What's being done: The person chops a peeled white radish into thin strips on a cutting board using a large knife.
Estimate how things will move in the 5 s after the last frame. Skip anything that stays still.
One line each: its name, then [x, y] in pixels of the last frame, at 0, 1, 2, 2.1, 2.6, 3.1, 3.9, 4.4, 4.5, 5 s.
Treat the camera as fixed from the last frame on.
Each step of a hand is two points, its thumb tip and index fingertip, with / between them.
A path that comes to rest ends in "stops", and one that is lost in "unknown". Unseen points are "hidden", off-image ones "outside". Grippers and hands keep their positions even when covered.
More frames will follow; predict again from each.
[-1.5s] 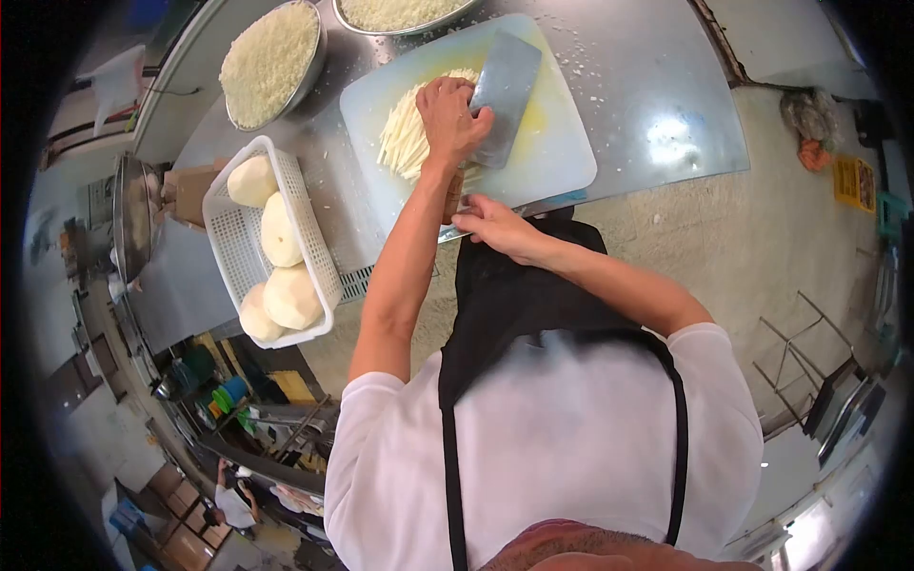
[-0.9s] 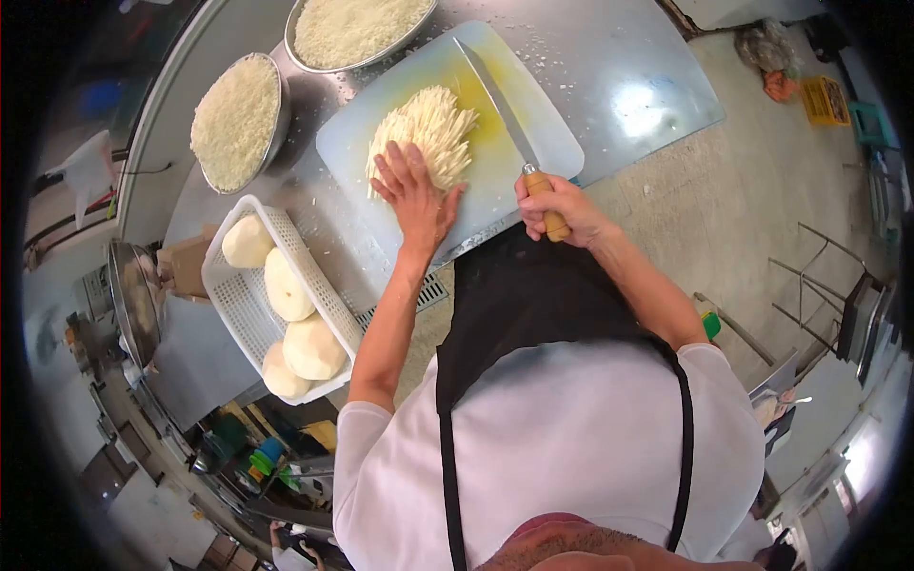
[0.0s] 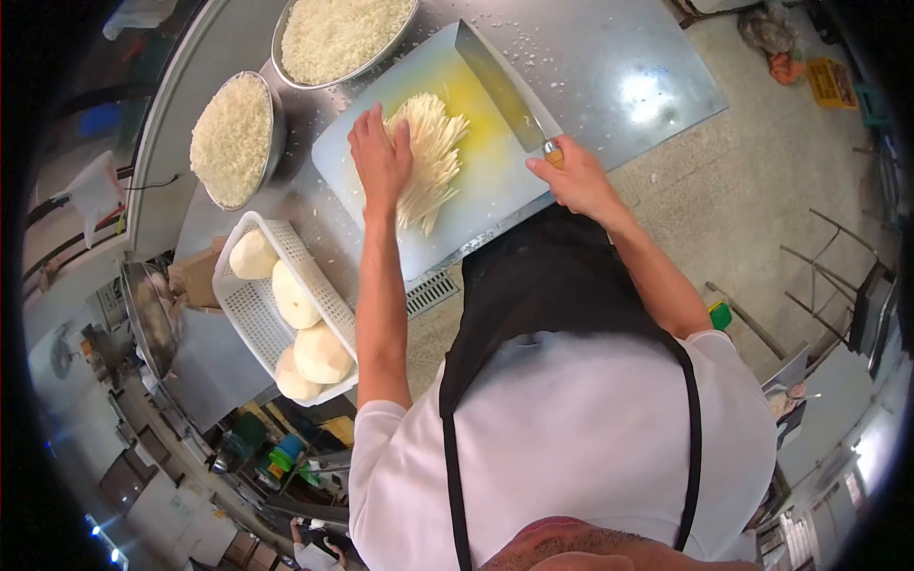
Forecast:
cleaver with wooden handle: [510, 100] [507, 97] [465, 113] [460, 112] [453, 115] [461, 113] [451, 107] [456, 107] stops
left hand: [404, 125]/[386, 107] [427, 88]/[422, 89] [437, 119]/[436, 109] [438, 117]/[435, 107] [431, 121]/[429, 116] [440, 117]/[435, 110] [437, 116]/[432, 108] [443, 123]/[439, 111] stops
right hand: [529, 161]/[547, 147] [525, 166]/[544, 147] [506, 164]/[514, 166] [505, 164]/[513, 164] [498, 163]/[507, 160] [515, 164]/[523, 158] [491, 150]/[504, 167] [493, 155]/[504, 176] [490, 163]/[505, 188] [488, 165]/[497, 187]

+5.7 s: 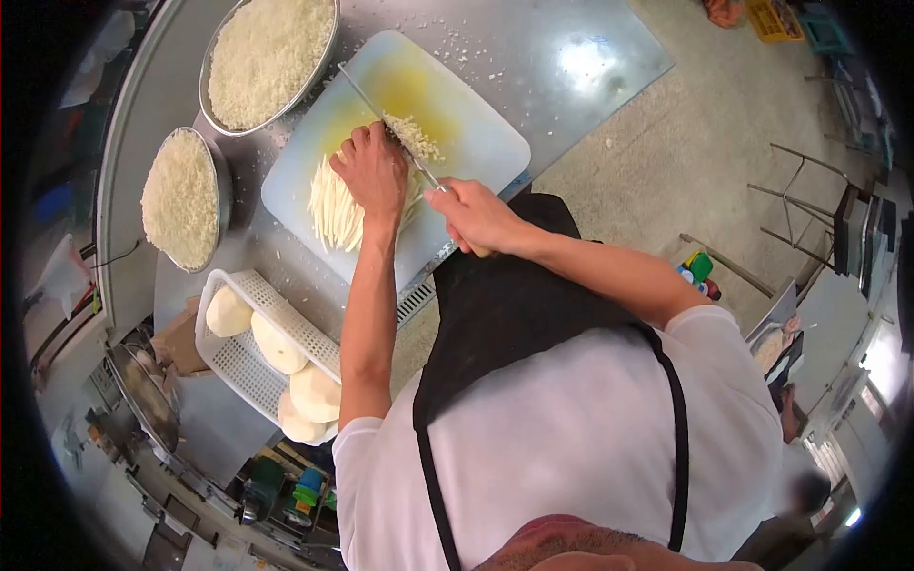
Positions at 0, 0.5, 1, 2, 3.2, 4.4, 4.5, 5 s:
cleaver with wooden handle: [398, 137] [395, 128] [383, 137] [378, 137] [386, 141] [386, 148] [383, 137] [370, 147]
left hand: [386, 142]/[380, 128] [374, 139]/[371, 129] [376, 142]/[370, 132] [376, 147]/[370, 143] [380, 153]/[377, 140] [378, 152]/[376, 140] [378, 152]/[376, 141] [362, 154]/[357, 144]
right hand: [427, 192]/[438, 213] [434, 180]/[452, 195] [432, 176]/[452, 188] [436, 174]/[464, 187] [429, 190]/[431, 192] [419, 200]/[431, 217] [416, 192]/[427, 211] [433, 192]/[446, 197]

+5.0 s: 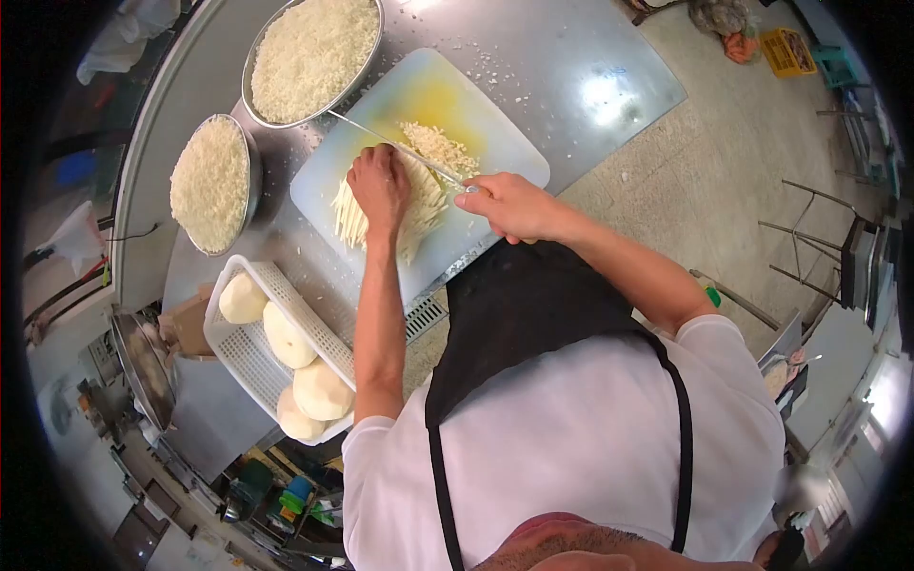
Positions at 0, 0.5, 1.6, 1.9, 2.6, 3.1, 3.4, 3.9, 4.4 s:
cleaver with wooden handle: [404, 150] [396, 143] [391, 148] [400, 147] [412, 161] stops
left hand: [394, 160]/[389, 150] [398, 159]/[392, 148] [395, 158]/[388, 148] [413, 175]/[407, 165] [414, 178]/[410, 166] [413, 176]/[412, 167] [414, 177]/[412, 164] [415, 183]/[413, 169] [412, 176]/[412, 166]
right hand: [459, 196]/[470, 204] [444, 183]/[468, 198] [439, 187]/[463, 203] [446, 198]/[454, 201] [446, 212]/[461, 233] [446, 214]/[451, 232] [443, 223]/[444, 234] [435, 215]/[442, 236] [434, 220]/[433, 216]

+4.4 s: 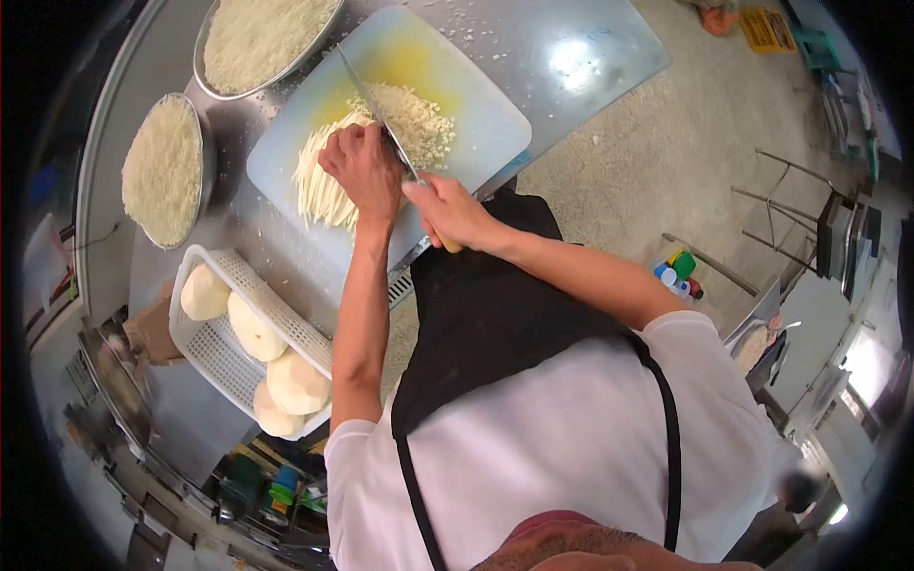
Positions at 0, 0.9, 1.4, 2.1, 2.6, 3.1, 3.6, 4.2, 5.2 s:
cleaver with wooden handle: [384, 124] [359, 123] [354, 120] [361, 122] [362, 121] [363, 126] [349, 130] [337, 125] [348, 115]
left hand: [380, 140]/[380, 129] [353, 132]/[349, 117] [354, 134]/[349, 122] [367, 142]/[362, 129] [368, 144]/[364, 134] [360, 138]/[357, 130] [345, 136]/[341, 126] [350, 138]/[344, 129] [411, 193]/[363, 149]
right hand: [408, 187]/[405, 182] [415, 169]/[424, 177] [410, 156]/[439, 169] [415, 177]/[417, 170] [407, 176]/[412, 180] [401, 185]/[404, 187] [414, 172]/[441, 186] [397, 164]/[420, 178] [398, 153]/[419, 171]

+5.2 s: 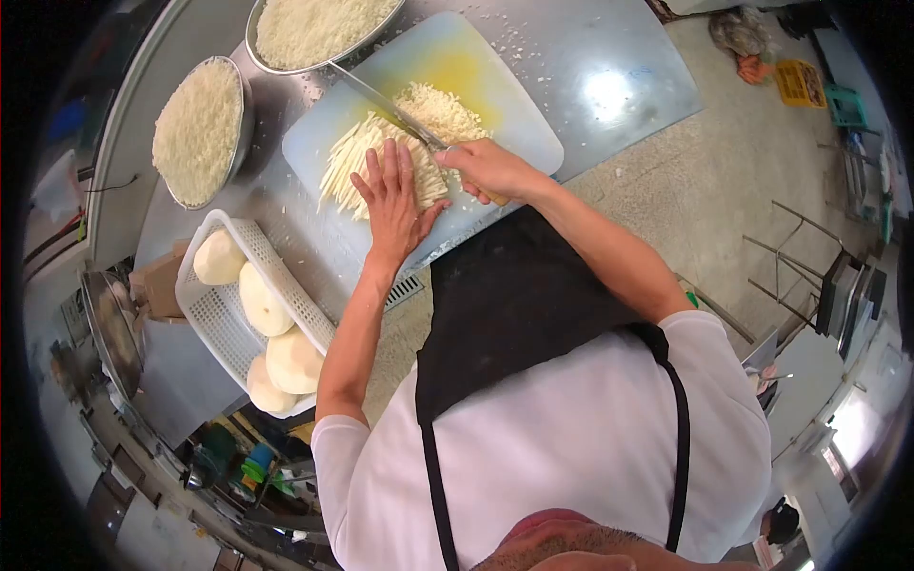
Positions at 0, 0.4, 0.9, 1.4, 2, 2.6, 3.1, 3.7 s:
cleaver with wooden handle: [396, 111] [418, 139] [422, 136] [413, 126] [413, 127] [416, 131] [408, 125] [408, 126]
left hand: [442, 197]/[405, 147] [437, 178]/[392, 139] [413, 153]/[414, 141] [411, 153]/[414, 141] [412, 156]/[415, 140] [410, 156]/[415, 143] [409, 153]/[412, 139] [405, 159]/[408, 143]
right hand: [438, 157]/[455, 177] [464, 197]/[467, 191] [459, 194]/[465, 213] [448, 181]/[455, 201] [440, 185]/[450, 210] [437, 201]/[437, 213] [438, 185]/[445, 207] [431, 192]/[430, 192]

